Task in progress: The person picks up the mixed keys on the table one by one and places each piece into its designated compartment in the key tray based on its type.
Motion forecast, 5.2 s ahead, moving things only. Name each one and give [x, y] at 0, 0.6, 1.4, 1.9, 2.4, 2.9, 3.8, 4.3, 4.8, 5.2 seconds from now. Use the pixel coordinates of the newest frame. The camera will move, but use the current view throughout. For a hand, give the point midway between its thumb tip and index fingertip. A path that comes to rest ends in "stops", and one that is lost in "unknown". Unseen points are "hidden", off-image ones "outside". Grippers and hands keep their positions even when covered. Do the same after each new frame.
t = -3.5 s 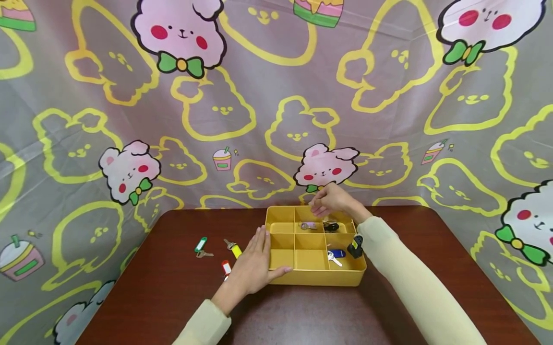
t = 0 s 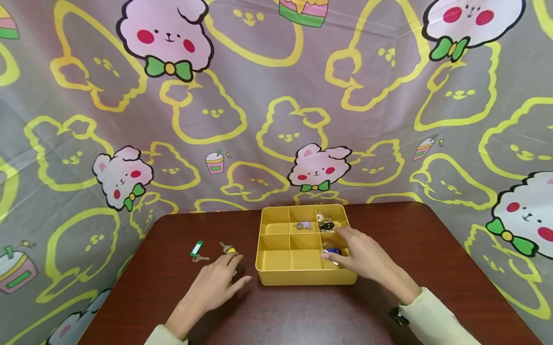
key with red tag: [222, 273] [222, 273] [222, 273] [226, 275] [226, 275] [226, 276] [226, 280] [226, 282] [228, 278] [238, 275]
left hand: [246, 266] [234, 274] [228, 280] [227, 281] [225, 280] [224, 280] [222, 287] [219, 289] [219, 284] [221, 282]

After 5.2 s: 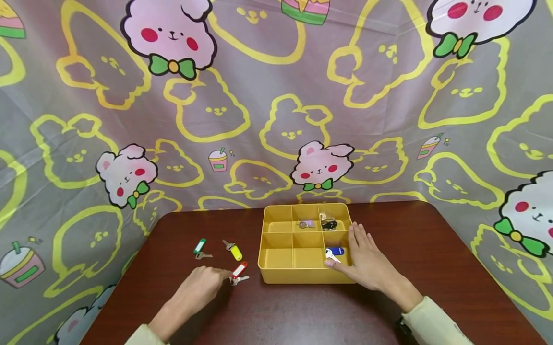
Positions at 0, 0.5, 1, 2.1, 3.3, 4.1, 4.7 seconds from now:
left hand: [223, 279] [233, 284] [233, 285] [225, 286] [226, 272] [239, 267] [238, 261]

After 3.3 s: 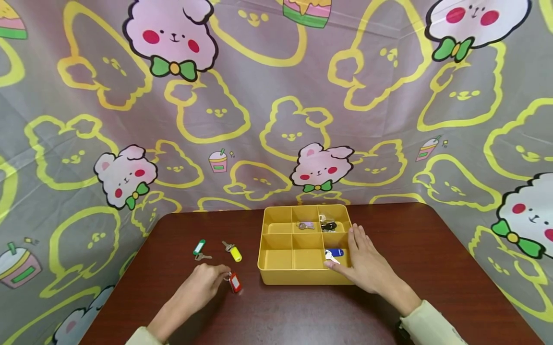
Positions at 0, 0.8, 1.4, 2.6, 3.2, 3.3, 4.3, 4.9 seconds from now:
key with red tag: [235, 283] [241, 271] [242, 263] [258, 247] [271, 243] [272, 240] [293, 234] [297, 231]
left hand: [226, 273] [239, 269] [239, 262] [251, 243] [263, 237] [264, 236] [287, 229] [291, 225]

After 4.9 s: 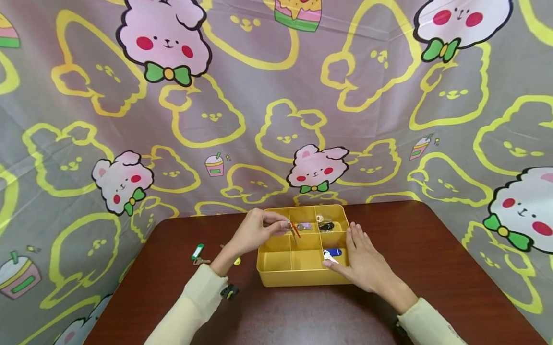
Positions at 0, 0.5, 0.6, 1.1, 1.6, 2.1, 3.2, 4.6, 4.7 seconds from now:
key with red tag: [295, 232] [300, 232] [302, 232] [304, 233] [309, 235] [313, 240] [309, 258] stops
left hand: [288, 226] [296, 226] [297, 225] [299, 225] [307, 228] [311, 233] [303, 233] [275, 236] [272, 236]

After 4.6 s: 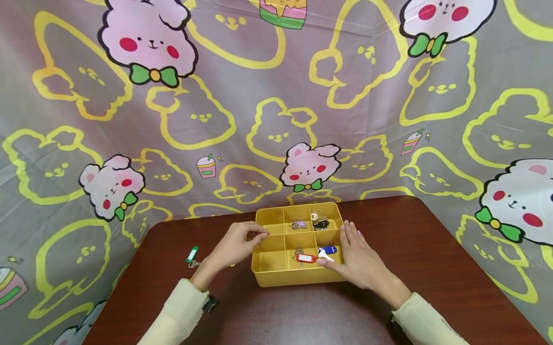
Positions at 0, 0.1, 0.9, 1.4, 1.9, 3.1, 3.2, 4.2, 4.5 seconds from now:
left hand: [268, 237] [266, 236] [241, 243] [226, 246] [211, 248] [192, 255] [192, 256] [191, 266] [190, 266]

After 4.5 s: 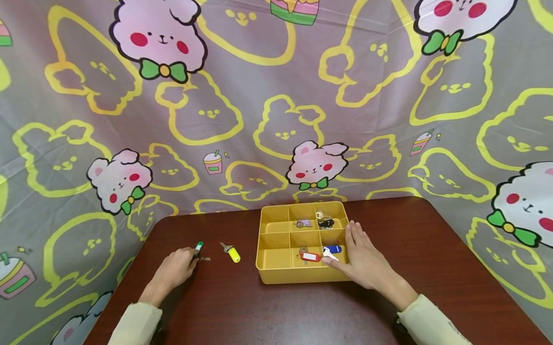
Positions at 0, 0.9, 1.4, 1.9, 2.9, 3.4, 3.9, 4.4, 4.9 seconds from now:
key with green tag: [199, 250] [199, 250] [199, 252] [199, 254] [197, 257] [206, 255] [211, 250] [220, 248] [226, 242]
left hand: [195, 262] [193, 263] [193, 264] [193, 264] [196, 253] [201, 247] [208, 243] [215, 240] [222, 235]

